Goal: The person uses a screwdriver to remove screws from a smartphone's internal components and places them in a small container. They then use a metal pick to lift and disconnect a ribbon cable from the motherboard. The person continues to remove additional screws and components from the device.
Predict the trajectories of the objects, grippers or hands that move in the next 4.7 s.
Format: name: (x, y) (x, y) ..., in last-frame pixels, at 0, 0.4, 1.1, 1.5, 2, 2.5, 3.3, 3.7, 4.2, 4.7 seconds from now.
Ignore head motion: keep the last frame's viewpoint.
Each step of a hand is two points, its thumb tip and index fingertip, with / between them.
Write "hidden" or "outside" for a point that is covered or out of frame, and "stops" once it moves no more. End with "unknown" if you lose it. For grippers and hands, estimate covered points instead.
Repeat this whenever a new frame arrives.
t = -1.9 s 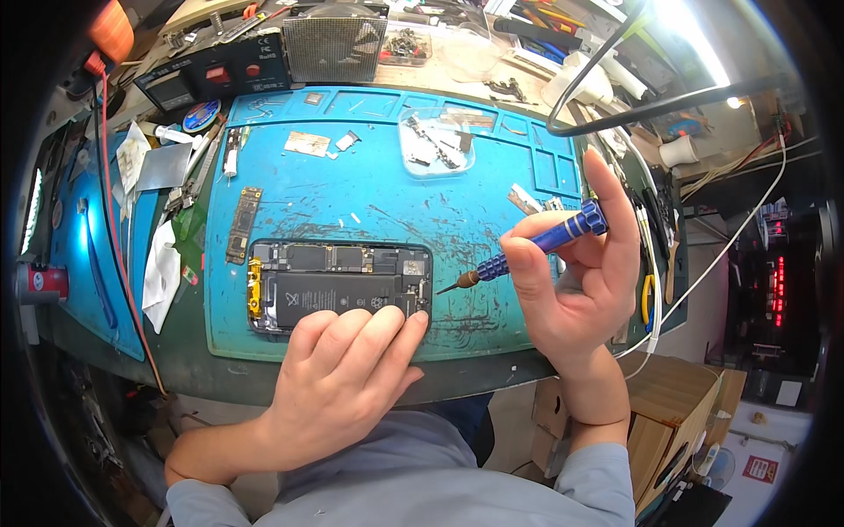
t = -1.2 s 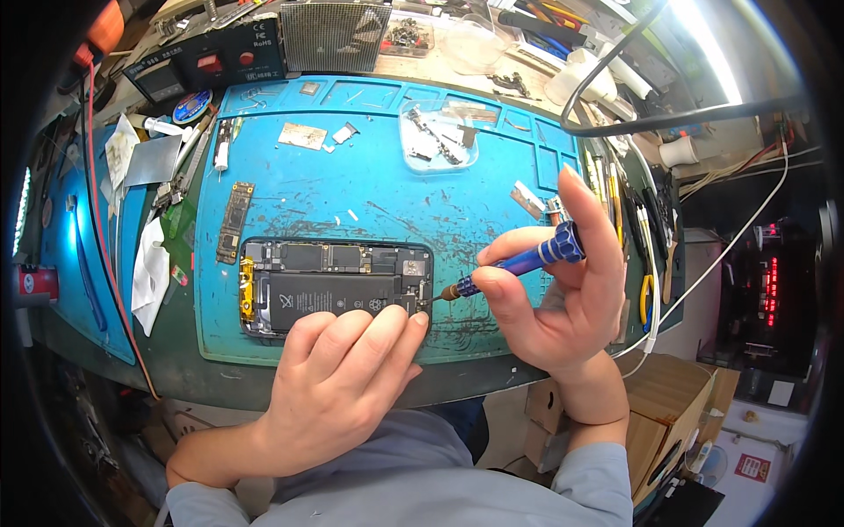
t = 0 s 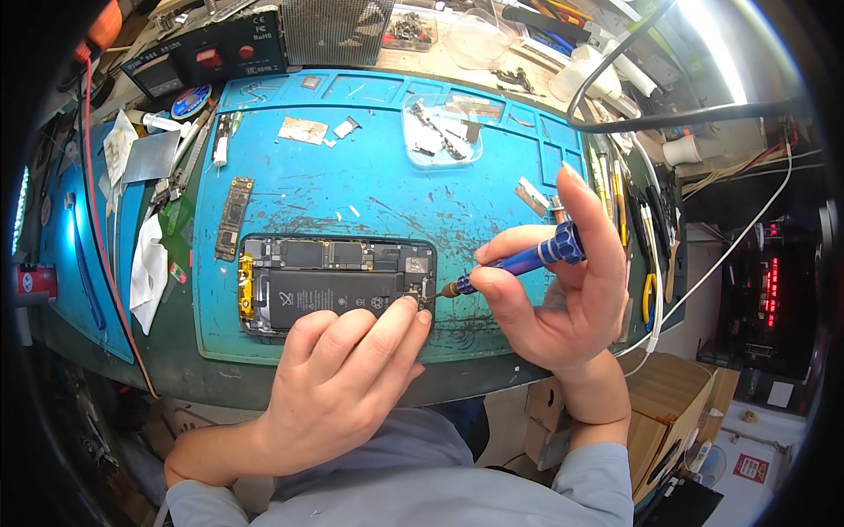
blue precision screwdriver: (514, 265) (514, 265) (499, 296) (502, 290) (500, 287) (556, 259) (551, 275) (550, 275) (541, 271) (542, 278)
right hand: (463, 279)/(563, 152) (463, 282)/(564, 154) (450, 313)/(478, 232) (434, 326)/(511, 218) (433, 322)/(512, 210) (494, 269)/(621, 147) (487, 304)/(634, 159) (490, 294)/(639, 158) (487, 284)/(630, 164) (487, 289)/(635, 166)

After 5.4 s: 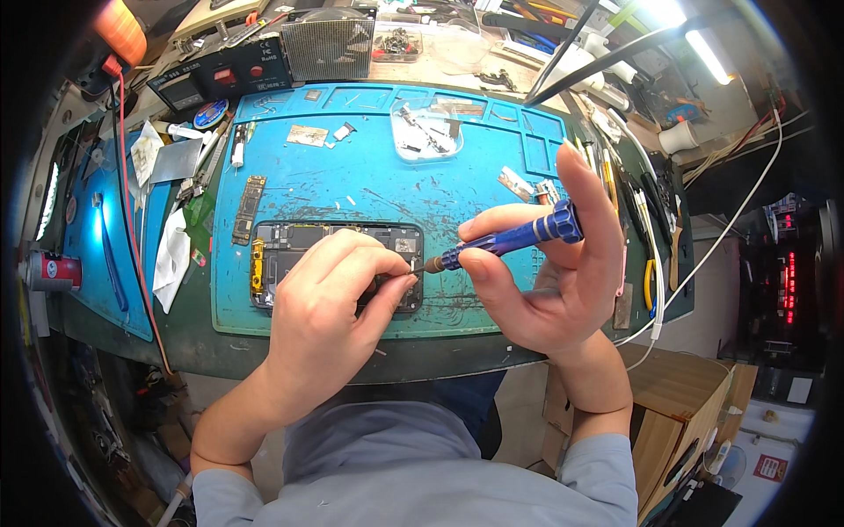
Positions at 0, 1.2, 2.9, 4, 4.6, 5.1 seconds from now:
blue precision screwdriver: (504, 241) (473, 235) (474, 236) (459, 247) (453, 257) (450, 259)
right hand: (459, 264)/(573, 137) (434, 232)/(485, 143) (436, 236)/(500, 152) (425, 264)/(427, 189) (436, 261)/(417, 185) (448, 266)/(419, 194)

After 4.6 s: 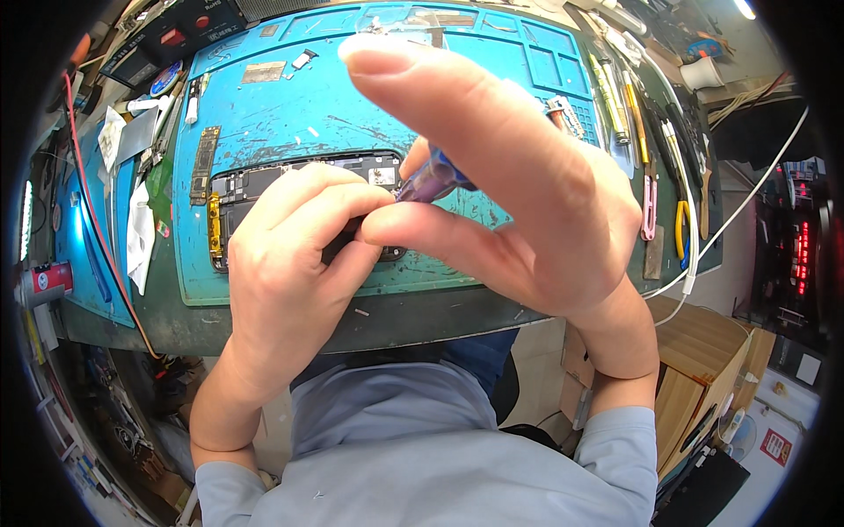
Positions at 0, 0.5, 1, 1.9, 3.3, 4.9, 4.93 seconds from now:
blue precision screwdriver: (429, 179) (422, 181) (412, 182) (398, 201) (375, 212) (410, 187) (409, 186)
left hand: (372, 226)/(374, 204) (372, 226)/(374, 204) (369, 226)/(371, 205) (369, 225)/(371, 204) (365, 232)/(368, 204) (364, 277)/(376, 242) (363, 280)/(379, 243)
right hand: (413, 190)/(354, 75) (428, 196)/(349, 80) (412, 200)/(341, 76) (397, 209)/(332, 101) (380, 245)/(328, 131) (413, 189)/(357, 91) (414, 189)/(358, 94)

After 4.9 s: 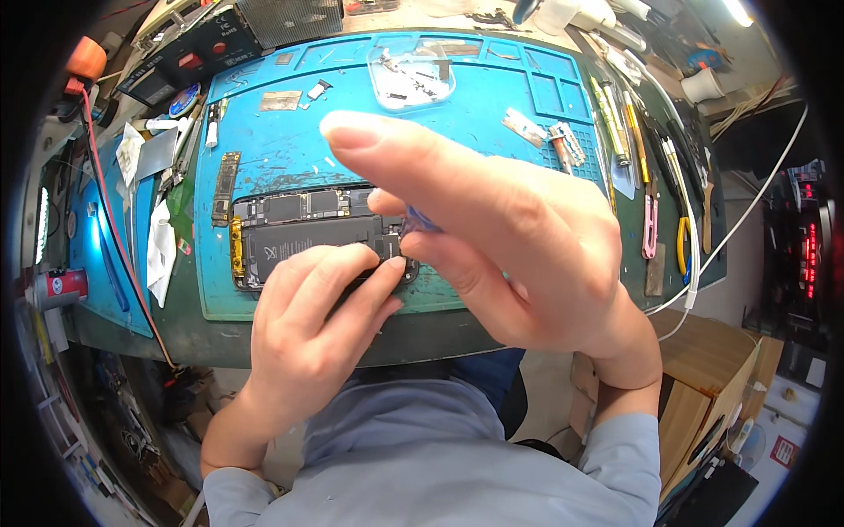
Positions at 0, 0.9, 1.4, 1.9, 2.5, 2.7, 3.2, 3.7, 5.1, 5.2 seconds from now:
blue precision screwdriver: (419, 220) (429, 219) (403, 226) (426, 219) (457, 209) (434, 222) (431, 217) (429, 212) (396, 82) (394, 83)
left hand: (376, 300)/(391, 266) (375, 303)/(386, 274) (372, 305)/(385, 275) (367, 319)/(382, 283) (377, 308)/(389, 271) (377, 309)/(389, 272) (373, 314)/(383, 280) (378, 311)/(389, 275) (310, 144)/(312, 123) (312, 145)/(309, 129)
right hand: (423, 221)/(372, 138) (422, 231)/(386, 147) (419, 237)/(368, 159) (409, 266)/(351, 200) (425, 242)/(401, 100) (415, 247)/(370, 133) (410, 281)/(356, 243) (424, 236)/(411, 122) (405, 93)/outside (404, 92)/outside

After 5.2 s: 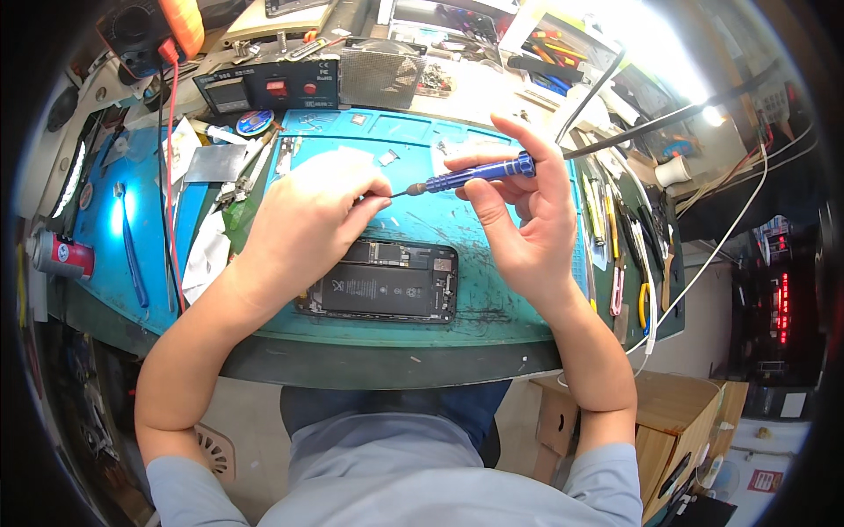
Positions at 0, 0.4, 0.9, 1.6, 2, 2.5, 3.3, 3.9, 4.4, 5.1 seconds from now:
blue precision screwdriver: (466, 177) (478, 177) (512, 230) (514, 277) (503, 279) (504, 275) (501, 273) (485, 296) (491, 287) (480, 294)
left hand: (377, 203)/(378, 190) (384, 206)/(379, 196) (408, 254)/(402, 243) (432, 310)/(439, 294) stops
right hand: (470, 185)/(493, 118) (479, 185)/(508, 116) (482, 244)/(546, 136) (480, 293)/(530, 200) (469, 295)/(504, 208) (471, 293)/(506, 203) (468, 291)/(500, 202) (455, 317)/(468, 243) (463, 299)/(472, 229) (457, 320)/(458, 240)

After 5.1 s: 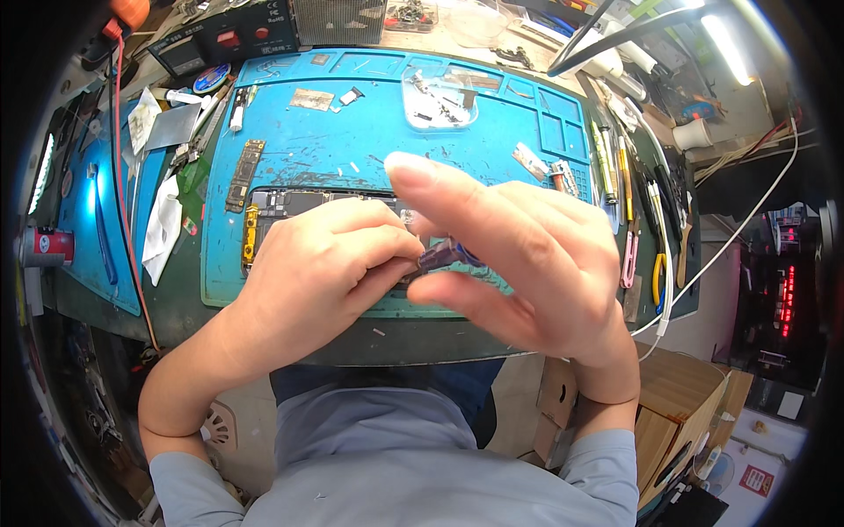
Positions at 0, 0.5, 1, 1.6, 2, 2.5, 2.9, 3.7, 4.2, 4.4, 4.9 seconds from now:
blue precision screwdriver: (446, 254) (448, 251) (440, 255) (445, 248) (429, 260) (447, 249) (451, 242) (431, 259) (424, 263) (452, 281) (451, 281)
right hand: (417, 287)/(411, 179) (415, 281)/(406, 178) (418, 282)/(410, 181) (432, 263)/(400, 181) (425, 276)/(402, 189) (418, 273)/(405, 180) (426, 261)/(412, 174) (415, 293)/(405, 194) (419, 288)/(397, 199) (415, 305)/(387, 219) (418, 297)/(379, 219)

